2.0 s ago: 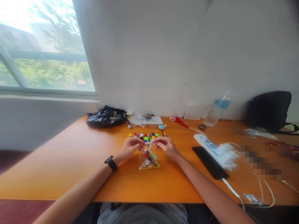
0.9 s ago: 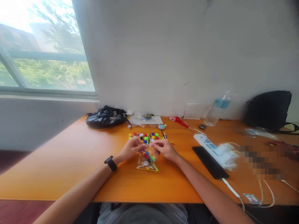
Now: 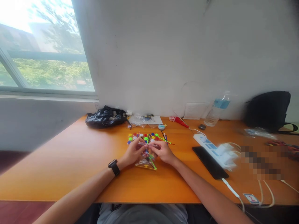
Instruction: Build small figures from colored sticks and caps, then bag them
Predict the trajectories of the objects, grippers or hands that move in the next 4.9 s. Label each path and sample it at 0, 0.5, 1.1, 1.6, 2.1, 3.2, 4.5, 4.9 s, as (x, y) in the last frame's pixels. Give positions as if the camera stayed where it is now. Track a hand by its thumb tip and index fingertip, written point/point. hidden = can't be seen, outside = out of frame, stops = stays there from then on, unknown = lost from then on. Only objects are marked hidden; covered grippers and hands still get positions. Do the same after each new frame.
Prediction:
clear plastic bag of stick-and-cap figures: (146, 159) (146, 159) (147, 155) (168, 125) (176, 124) stops
left hand: (147, 145)/(145, 146) (147, 145)/(145, 146) (146, 143)/(145, 141) (146, 143)/(146, 141) (148, 148)/(148, 151) (148, 152)/(147, 155) stops
right hand: (149, 146)/(148, 150) (149, 146)/(148, 149) (152, 141)/(150, 145) (176, 124)/(176, 127) (176, 129)/(177, 132) (161, 139)/(160, 138) (162, 139)/(163, 141) (161, 140)/(162, 140)

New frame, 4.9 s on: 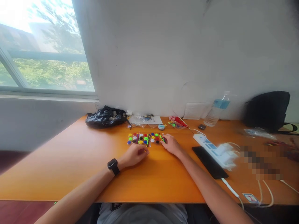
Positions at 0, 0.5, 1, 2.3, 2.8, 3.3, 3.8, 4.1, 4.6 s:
left hand: (148, 152)/(147, 155) (148, 152)/(147, 155) (147, 152)/(147, 155) (147, 152)/(147, 155) (147, 152)/(147, 155) (147, 152)/(147, 154) (147, 152)/(147, 154) (147, 152)/(147, 154) (134, 138)/(134, 135)
right hand: (161, 140)/(162, 140) (155, 141)/(151, 135) (154, 141)/(150, 136) (155, 143)/(152, 140) (154, 142)/(153, 135) (154, 143)/(156, 136) (154, 143)/(154, 136) (154, 143)/(155, 135) (158, 138)/(157, 133)

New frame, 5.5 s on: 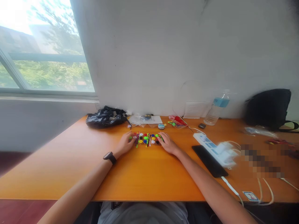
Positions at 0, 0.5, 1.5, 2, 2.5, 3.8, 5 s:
red plastic cap: (135, 134) (135, 134) (135, 134) (136, 134) hidden (151, 153) (151, 153)
left hand: (136, 137)/(137, 137) (138, 140)/(138, 135) (133, 135)/(133, 134) (135, 137)/(137, 134) (138, 138)/(140, 136) (140, 141)/(140, 136) (142, 143)/(142, 139)

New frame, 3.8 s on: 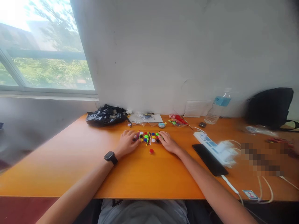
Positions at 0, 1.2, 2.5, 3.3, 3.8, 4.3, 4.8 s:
left hand: (141, 140)/(140, 134) (142, 141)/(142, 137) (142, 141)/(141, 138) (134, 133)/(134, 137) (136, 135)/(135, 137) (139, 131)/(138, 135) (146, 144)/(142, 145)
right hand: (159, 136)/(156, 134) (159, 136)/(156, 134) (158, 136)/(156, 134) (158, 136)/(156, 134) (159, 136)/(156, 134) (159, 134)/(157, 135) (148, 158)/(148, 158)

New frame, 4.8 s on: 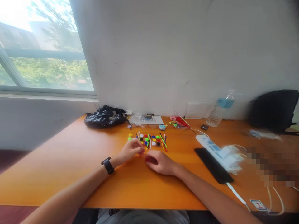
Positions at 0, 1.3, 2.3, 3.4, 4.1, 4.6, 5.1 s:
orange stick: (143, 152) (149, 154) (149, 153) (148, 152) stops
left hand: (146, 148)/(142, 150) (147, 158)/(148, 154) (147, 153)/(149, 154) (145, 155)/(147, 159) (145, 156)/(147, 159) (146, 154)/(148, 149) (141, 145)/(143, 144)
right hand: (149, 163)/(148, 163) (150, 154)/(151, 156) (153, 153)/(151, 155) (151, 155)/(149, 157) (151, 156)/(150, 159) (153, 146)/(151, 147) (161, 137)/(156, 145)

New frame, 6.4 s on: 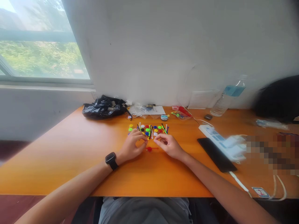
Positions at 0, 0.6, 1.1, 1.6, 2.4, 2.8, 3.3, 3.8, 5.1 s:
red plastic cap: (149, 149) (149, 148) (151, 142) (150, 148) stops
orange stick: (149, 146) (148, 143) (147, 140) hidden hidden hidden (146, 146) stops
left hand: (146, 141)/(148, 143) (150, 148)/(151, 150) (145, 137)/(148, 137) (152, 148)/(150, 150) (151, 148)/(148, 150) (150, 148)/(151, 149) (145, 136)/(148, 138) (136, 129)/(139, 129) (134, 132)/(136, 130)
right hand: (154, 140)/(155, 143) (152, 149)/(150, 150) (153, 143)/(151, 143) (152, 147)/(152, 151) (152, 148)/(152, 152) (163, 134)/(159, 137) (162, 138)/(165, 154) (167, 129)/(174, 145) (166, 131)/(170, 145)

